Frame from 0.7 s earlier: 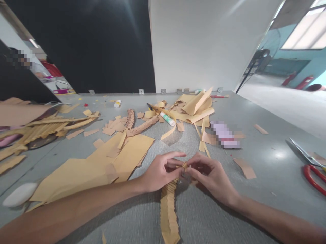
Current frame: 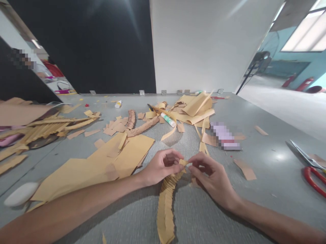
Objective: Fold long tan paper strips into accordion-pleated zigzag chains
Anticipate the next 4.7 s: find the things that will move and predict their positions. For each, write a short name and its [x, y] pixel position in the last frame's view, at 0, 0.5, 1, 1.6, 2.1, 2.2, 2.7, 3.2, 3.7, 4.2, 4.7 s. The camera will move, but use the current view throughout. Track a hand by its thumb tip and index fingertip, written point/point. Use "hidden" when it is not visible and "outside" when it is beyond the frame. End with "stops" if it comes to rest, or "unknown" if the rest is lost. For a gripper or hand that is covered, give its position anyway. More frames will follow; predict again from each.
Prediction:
left hand: [186, 168]/[184, 161] [188, 171]/[186, 164] [187, 168]/[186, 165] [184, 167]/[189, 167] [184, 165]/[187, 167] [183, 164]/[186, 166] [184, 164]/[185, 166] [184, 165]/[186, 167] [185, 166]/[185, 162] [187, 167]/[187, 161] [179, 166]/[176, 160]
right hand: [191, 166]/[190, 165] [187, 169]/[184, 169] [188, 167]/[189, 176] [189, 169]/[186, 170] [189, 167]/[189, 177] [187, 169]/[187, 173] [188, 168]/[186, 174] [189, 170]/[186, 173] [187, 170]/[186, 169] [190, 167]/[189, 171] [194, 161]/[193, 162]

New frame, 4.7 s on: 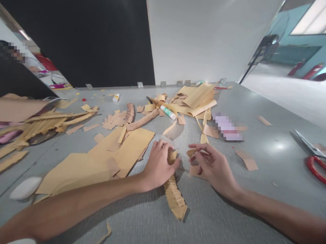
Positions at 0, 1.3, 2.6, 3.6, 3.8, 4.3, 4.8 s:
accordion-pleated tan paper strip: [172, 187] [164, 186] [177, 188] [179, 189] [181, 191] stops
left hand: [180, 158]/[176, 152] [185, 158]/[187, 154] [188, 162]/[188, 152] [188, 163]/[182, 159] [188, 164]/[182, 159] [187, 164]/[182, 161] [188, 169]/[188, 162]
right hand: [195, 152]/[194, 154] [197, 151]/[195, 154] [193, 157]/[185, 156] [192, 160]/[189, 158] [192, 160]/[188, 159] [192, 166]/[186, 160] [190, 168]/[185, 168]

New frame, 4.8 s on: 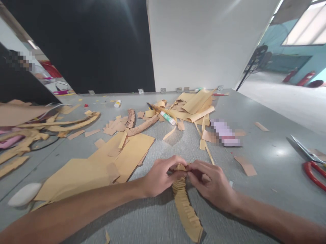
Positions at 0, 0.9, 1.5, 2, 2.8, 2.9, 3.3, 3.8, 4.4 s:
accordion-pleated tan paper strip: [182, 198] [177, 187] [182, 187] [181, 191] [182, 195] [183, 197] [182, 199] [181, 200] [176, 198]
left hand: [187, 174]/[187, 167] [183, 164]/[185, 156] [181, 163]/[184, 156] [183, 166]/[185, 170] [183, 168]/[186, 171] [183, 168]/[186, 172] [183, 171]/[186, 174] [185, 172]/[189, 169] [187, 171]/[190, 167]
right hand: [190, 173]/[185, 174] [192, 168]/[187, 160] [194, 171]/[186, 164] [192, 162]/[188, 166] [192, 159]/[191, 168] [191, 160]/[190, 168] [189, 166]/[190, 169] [186, 167]/[187, 171] [185, 171]/[187, 173]

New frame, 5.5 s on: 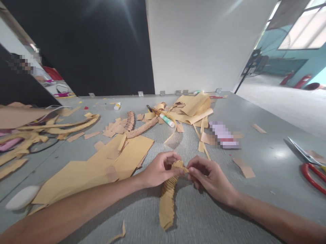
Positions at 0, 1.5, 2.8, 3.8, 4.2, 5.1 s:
accordion-pleated tan paper strip: [169, 190] [165, 193] [179, 152] [171, 151] [172, 152] [182, 149]
left hand: [187, 172]/[182, 166] [188, 182]/[183, 169] [177, 159]/[179, 148] [161, 144]/[165, 143] [163, 145]/[166, 145] [182, 152]/[183, 154]
right hand: [189, 168]/[189, 172] [185, 173]/[185, 176] [199, 152]/[194, 155] [187, 164]/[186, 158] [187, 164]/[185, 159] [190, 158]/[192, 155]

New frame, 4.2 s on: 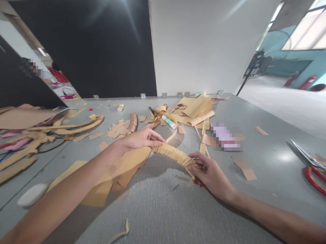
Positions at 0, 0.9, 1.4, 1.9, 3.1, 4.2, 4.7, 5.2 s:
accordion-pleated tan paper strip: [174, 153] [184, 151] [186, 148] [181, 147] [162, 140] stops
long flat tan paper strip: hidden hidden hidden hidden [128, 160] [159, 189] [139, 177] [126, 166]
left hand: [165, 146]/[168, 146] [183, 153]/[184, 156] [181, 152]/[179, 144] [173, 145]/[175, 144] [144, 121]/[152, 109] [167, 131]/[169, 129] [131, 116]/[138, 116] [125, 119]/[124, 116]
right hand: [188, 165]/[187, 160] [192, 159]/[194, 157] [196, 156]/[199, 152] [198, 155]/[199, 152] [204, 173]/[197, 171] [174, 215]/[175, 219] [181, 219]/[173, 229] [202, 144]/[195, 134]

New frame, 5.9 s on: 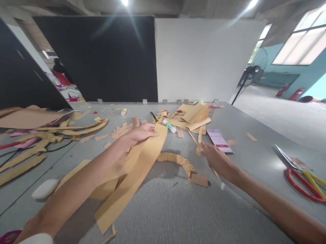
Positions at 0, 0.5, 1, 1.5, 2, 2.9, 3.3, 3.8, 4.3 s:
long flat tan paper strip: [137, 173] [172, 188] [178, 185] [183, 188] [182, 187] [183, 191] stops
left hand: [163, 137]/[164, 134] [179, 152]/[176, 152] [176, 148]/[174, 151] [181, 150]/[182, 159] unknown
right hand: [206, 151]/[198, 149] [203, 157]/[200, 161] [210, 153]/[205, 155] [189, 154]/[187, 153] [187, 155]/[190, 161] [185, 156]/[192, 165] stops

